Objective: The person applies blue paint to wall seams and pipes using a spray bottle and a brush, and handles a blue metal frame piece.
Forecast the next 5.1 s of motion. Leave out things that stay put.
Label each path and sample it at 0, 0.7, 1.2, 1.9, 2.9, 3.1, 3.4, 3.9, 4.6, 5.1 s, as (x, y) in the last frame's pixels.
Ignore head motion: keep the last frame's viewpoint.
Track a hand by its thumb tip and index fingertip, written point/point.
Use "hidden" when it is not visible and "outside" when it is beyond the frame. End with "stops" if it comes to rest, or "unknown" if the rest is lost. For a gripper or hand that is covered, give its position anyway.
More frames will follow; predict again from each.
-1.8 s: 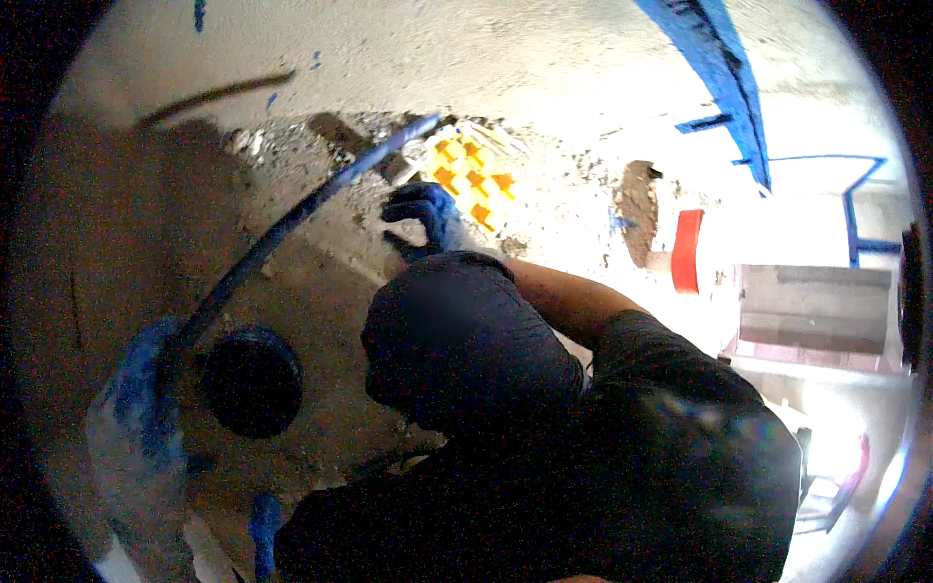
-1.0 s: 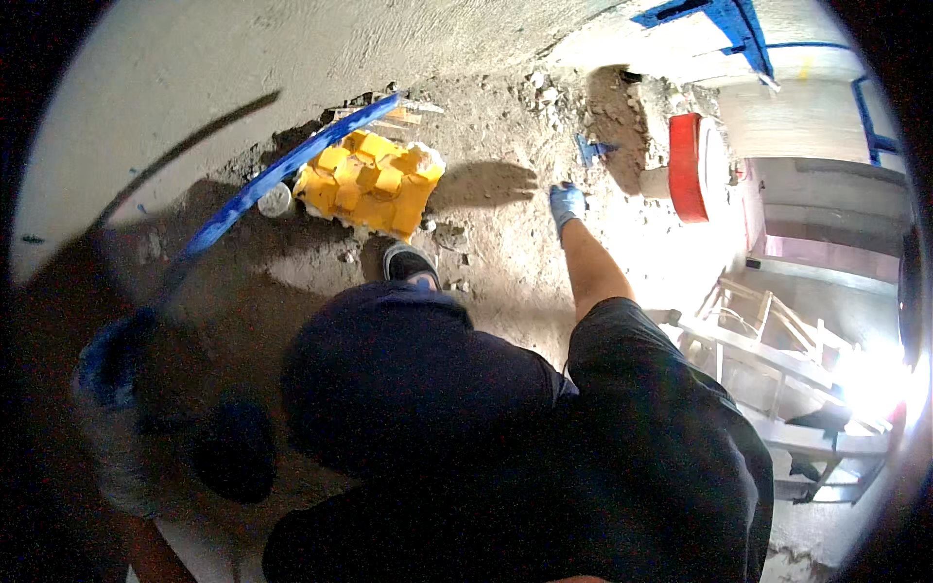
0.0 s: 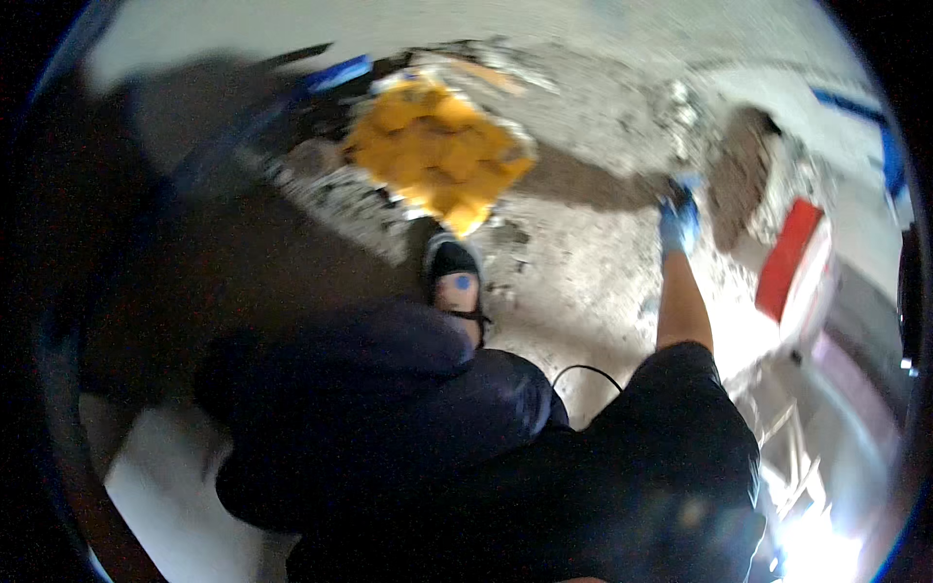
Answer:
blue L-shaped metal square: (182, 178) (138, 504) (219, 517) (350, 523) (323, 447) (323, 447) (313, 439) (316, 435) (311, 440) (322, 435)
small hammer with blue-stained handle: (682, 187) (421, 192) (42, 333) (268, 473) (281, 467) (299, 449) (305, 434) (291, 450) (276, 457) (335, 412)
left hand: (63, 308)/(52, 281) (136, 516)/(132, 512) (192, 523)/(189, 518) (357, 518)/(359, 513) (356, 411)/(355, 400) (377, 428)/(359, 424) (350, 411)/(328, 415) (352, 407)/(331, 411) (348, 408)/(327, 415) (363, 399)/(346, 394)
right hand: (669, 199)/(679, 190) (594, 92)/(606, 59) (91, 325)/(75, 308) (267, 456)/(262, 455) (281, 451)/(277, 457) (307, 435)/(300, 435) (319, 425)/(313, 423) (306, 440)/(302, 434) (291, 451)/(288, 445) (343, 411)/(336, 407)

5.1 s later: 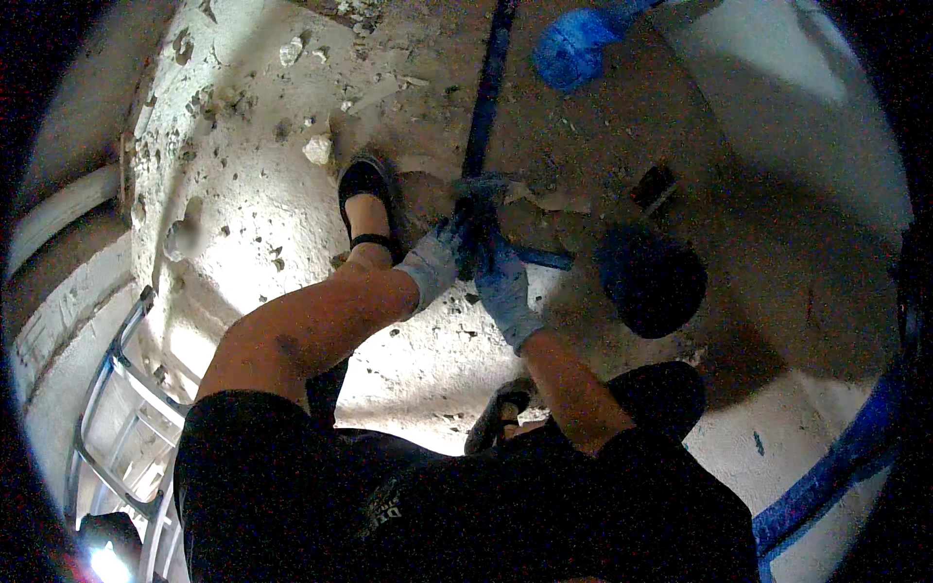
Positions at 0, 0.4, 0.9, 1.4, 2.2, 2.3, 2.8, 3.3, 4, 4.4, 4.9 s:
blue L-shaped metal square: (477, 153) (468, 129) (463, 132) (471, 138) hidden hidden hidden hidden (343, 200) (398, 182) (431, 180)
small hammer with blue-stained handle: (483, 211) (485, 177) (482, 126) (527, 133) (551, 247) hidden hidden hidden (528, 184) (523, 178) (444, 196)
left hand: (462, 252)/(478, 224) (460, 234)/(469, 205) (460, 226)/(469, 196) (468, 218)/(478, 204) unknown
right hand: (482, 247)/(487, 225) (489, 217)/(490, 194) (482, 156)/(483, 136) (516, 175)/(529, 136) (553, 222)/(585, 178) (565, 265)/(620, 166) (628, 474)/(605, 455) (642, 576)/(624, 535) (517, 218)/(533, 182) (534, 215)/(542, 187) (443, 240)/(448, 214)

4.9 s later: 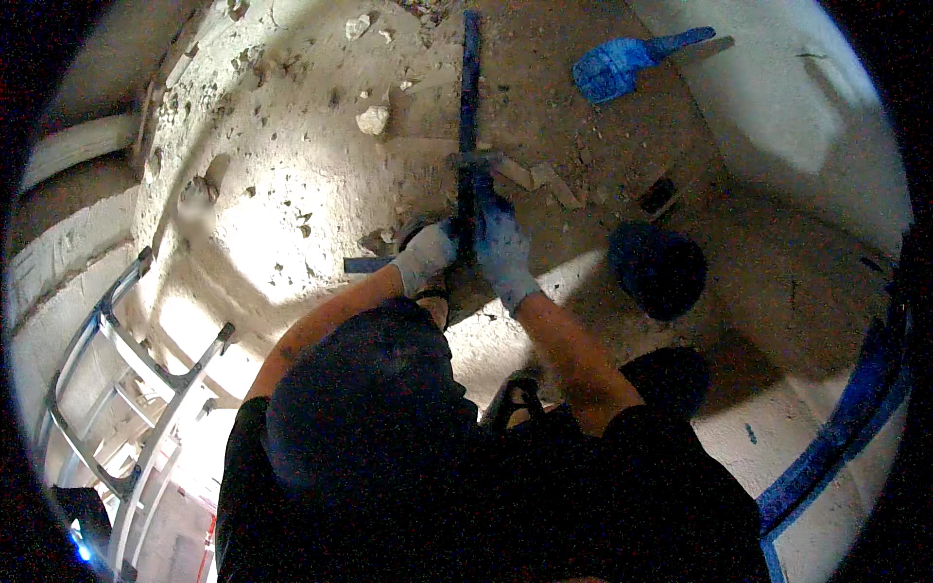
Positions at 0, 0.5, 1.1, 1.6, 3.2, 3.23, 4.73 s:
blue L-shaped metal square: (466, 168) (463, 180) (460, 189) (465, 176) (480, 156) (477, 154) (241, 177)
small hammer with blue-stained handle: (481, 181) (478, 138) (492, 39) (482, 227) (507, 185) (507, 197) (490, 168)
left hand: (453, 245)/(455, 237) (453, 249)/(455, 245) (444, 266)/(447, 260) (458, 255)/(463, 250) (474, 213)/(482, 204) (473, 212)/(481, 204) (154, 315)/(175, 326)
right hand: (478, 220)/(484, 198) (473, 165)/(479, 144) (486, 63)/(488, 58) (474, 244)/(474, 227) (516, 226)/(507, 196) (519, 243)/(509, 215) (587, 33)/(571, 21)

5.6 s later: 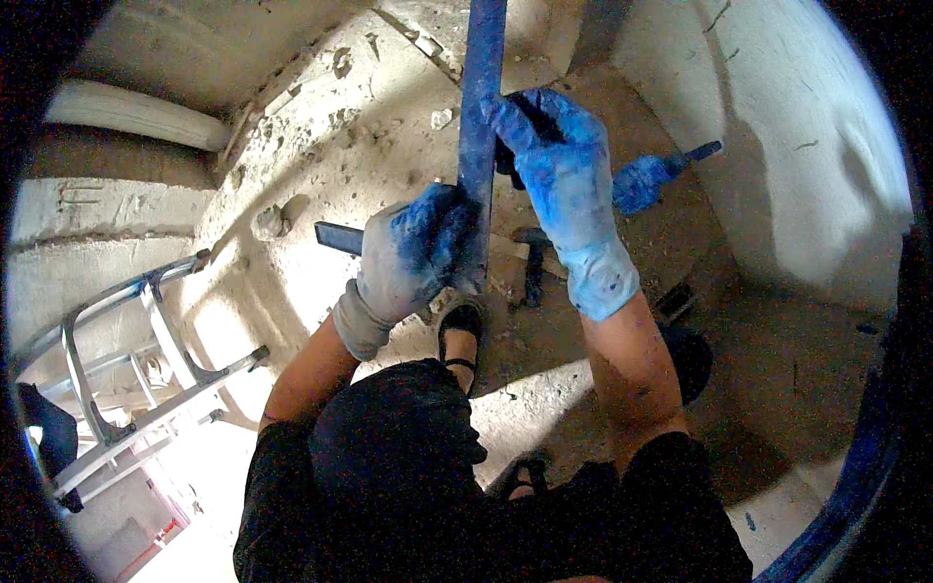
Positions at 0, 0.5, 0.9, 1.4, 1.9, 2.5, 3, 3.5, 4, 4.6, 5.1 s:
blue L-shaped metal square: (477, 153) (450, 177) (514, 162) (780, 326) (796, 380) (792, 360) (767, 365) (740, 343) (794, 373) (775, 413) (763, 421)
small hammer with blue-stained handle: (534, 262) (534, 262) (534, 262) (534, 262) (534, 262) (534, 262) (534, 262) (534, 262) (491, 281) (504, 312) (504, 312)
dark round paint bucket: (685, 361) (685, 361) (685, 361) (685, 361) (670, 364) (620, 258) stops
left hand: (463, 223)/(461, 207) (423, 219)/(442, 225) (478, 93)/(504, 85) (620, 319)/(630, 304) (663, 346)/(666, 334) (578, 231)/(582, 214) (503, 251)/(498, 245) (518, 268)/(526, 256) (496, 285)/(507, 275) (641, 278)/(645, 263) (603, 248)/(603, 249)
right hand: (491, 118)/(497, 124) (533, 228)/(557, 170) (547, 104)/(548, 71) (809, 357)/(817, 328) (841, 440)/(850, 431) (830, 412)/(839, 393) (786, 398)/(793, 377) (770, 370)/(777, 351) (789, 380)/(796, 362) (763, 401)/(761, 391) (756, 417)/(759, 408)

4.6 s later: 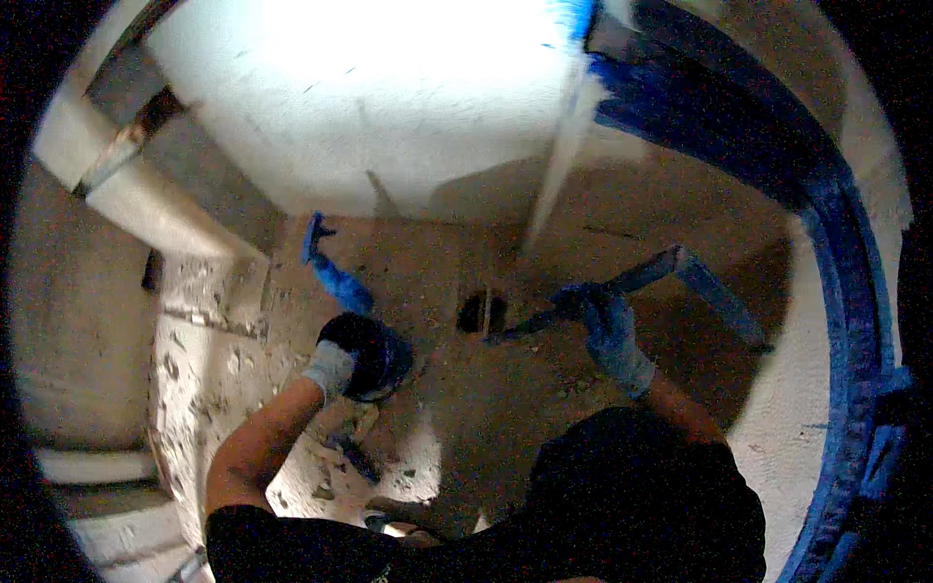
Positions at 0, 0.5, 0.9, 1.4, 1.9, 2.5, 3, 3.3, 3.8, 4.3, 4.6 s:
blue L-shaped metal square: (612, 287) (639, 294) (634, 278) (628, 279) (641, 245) (602, 183) (595, 202) (595, 199) (591, 206) (614, 193) (585, 194)
blue-coated paintbrush: hidden hidden hidden (322, 356) (284, 339) (284, 346) (280, 346) (281, 346) (283, 347) (287, 352) (293, 369)
left hand: (385, 346)/(386, 331) (379, 344)/(382, 343) (367, 345)/(371, 330) (335, 362)/(333, 348) (274, 341)/(275, 330) (277, 347)/(280, 335) (275, 347)/(279, 336) (277, 347)/(281, 336) (279, 348)/(280, 335) (304, 351)/(297, 342) (309, 367)/(306, 358)
right hand: (581, 299)/(569, 294) (625, 302)/(620, 293) (618, 291)/(616, 279) (615, 289)/(612, 275) (626, 258)/(623, 249) (601, 191)/(607, 187) (612, 177)/(619, 170) (608, 178)/(615, 171) (613, 175)/(621, 166) (628, 189)/(638, 166) (600, 174)/(610, 162)

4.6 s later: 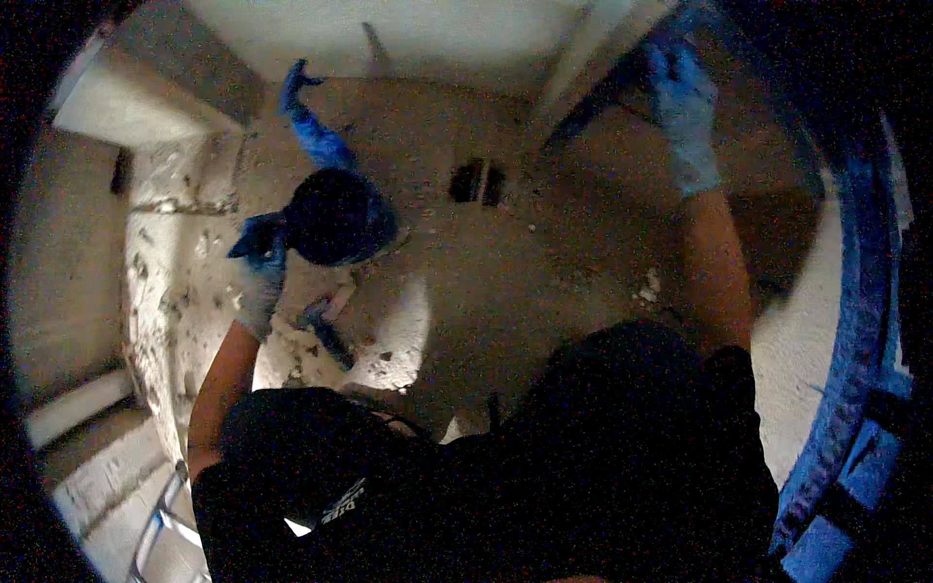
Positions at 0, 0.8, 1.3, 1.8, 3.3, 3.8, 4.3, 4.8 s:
blue L-shaped metal square: (627, 70) (649, 59) (648, 60) (658, 58) (639, 69) (643, 133) (756, 80) hidden
blue-coated paintbrush: (265, 236) (484, 34) (632, 46) (620, 83) (521, 189) (480, 123) (469, 63) (492, 50)
left hand: (283, 232)/(281, 222) (507, 37)/(504, 15) (666, 38)/(660, 16) (629, 91)/(633, 69) (527, 193)/(525, 172) (492, 128)/(481, 121) (481, 70)/(464, 63) (499, 56)/(484, 50)
right hand: (649, 53)/(659, 47) (657, 60)/(663, 52) (653, 59)/(660, 54) (649, 62)/(653, 48) (662, 68)/(668, 60) (635, 148)/(643, 141) (727, 106)/(731, 91) unknown

